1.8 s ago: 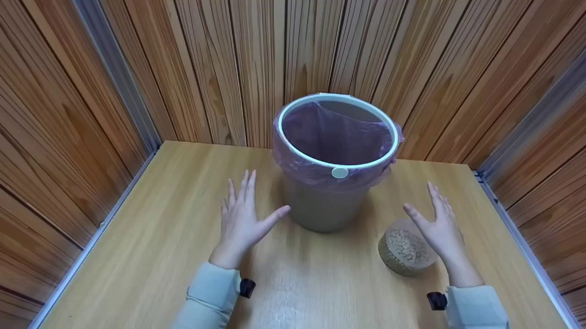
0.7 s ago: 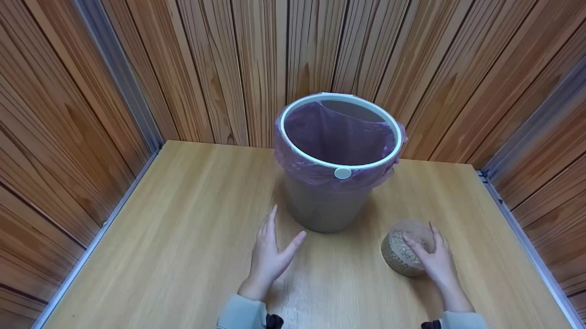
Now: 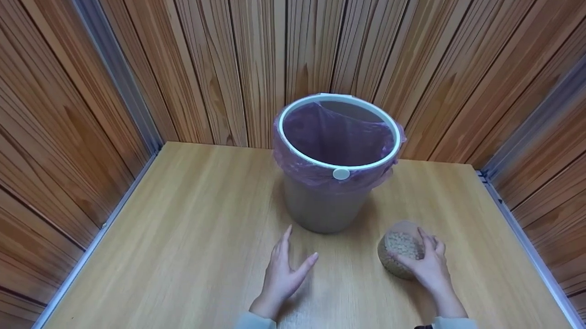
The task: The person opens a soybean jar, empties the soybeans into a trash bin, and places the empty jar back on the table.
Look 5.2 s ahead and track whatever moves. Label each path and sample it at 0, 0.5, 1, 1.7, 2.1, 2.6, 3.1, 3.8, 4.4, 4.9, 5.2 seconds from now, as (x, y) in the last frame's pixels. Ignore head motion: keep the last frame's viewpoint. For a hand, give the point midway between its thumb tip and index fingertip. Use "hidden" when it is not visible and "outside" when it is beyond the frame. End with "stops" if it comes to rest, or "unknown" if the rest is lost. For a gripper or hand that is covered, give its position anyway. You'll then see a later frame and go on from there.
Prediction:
clear plastic jar: (402, 251) (390, 255) (378, 258) (356, 260) (348, 260) (338, 258) (330, 258) (326, 257) (332, 273) (329, 269) (319, 250)
round translucent lid: (406, 242) (393, 246) (382, 249) (359, 252) (353, 251) (342, 248) (333, 252) (327, 251) (335, 265) (332, 262) (321, 244)
soybeans: (400, 251) (388, 254) (377, 257) (355, 261) (347, 259) (338, 258) (330, 260) (326, 258) (330, 274) (327, 270) (318, 252)
left hand: (307, 240) (310, 247) (314, 251) (317, 258) (326, 265) (331, 263) (330, 259) (323, 259) (329, 270) (326, 266) (318, 252)
right hand: (412, 241) (398, 244) (385, 247) (363, 257) (356, 255) (343, 251) (333, 255) (346, 254) (356, 260) (358, 254) (347, 250)

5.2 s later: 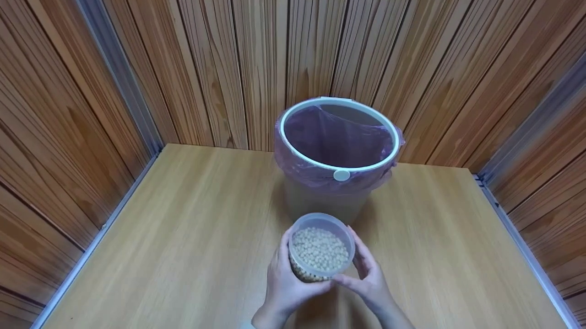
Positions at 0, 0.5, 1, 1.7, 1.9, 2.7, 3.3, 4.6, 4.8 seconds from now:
clear plastic jar: (320, 249) (323, 258) (328, 270) (324, 261) (324, 262) (317, 260) (302, 246) (301, 137) (307, 126)
round translucent lid: (321, 244) (325, 252) (330, 263) (327, 256) (330, 257) (362, 247) (387, 258) (383, 270) (383, 270)
soybeans: (319, 252) (322, 261) (327, 271) (324, 264) (325, 266) (317, 262) (301, 249) (299, 141) (305, 131)
left hand: (318, 252) (320, 260) (325, 268) (322, 266) (324, 266) (317, 263) (300, 249) (299, 134) (305, 123)
right hand: (347, 251) (345, 254) (355, 258) (340, 259) (340, 259) (373, 253) (398, 262) (393, 276) (399, 266)

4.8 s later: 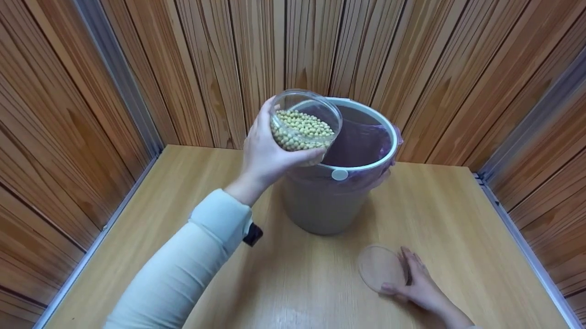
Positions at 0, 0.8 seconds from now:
clear plastic jar: (304, 126) (324, 122)
soybeans: (301, 131) (321, 130)
left hand: (302, 123) (326, 123)
right hand: (398, 265) (427, 162)

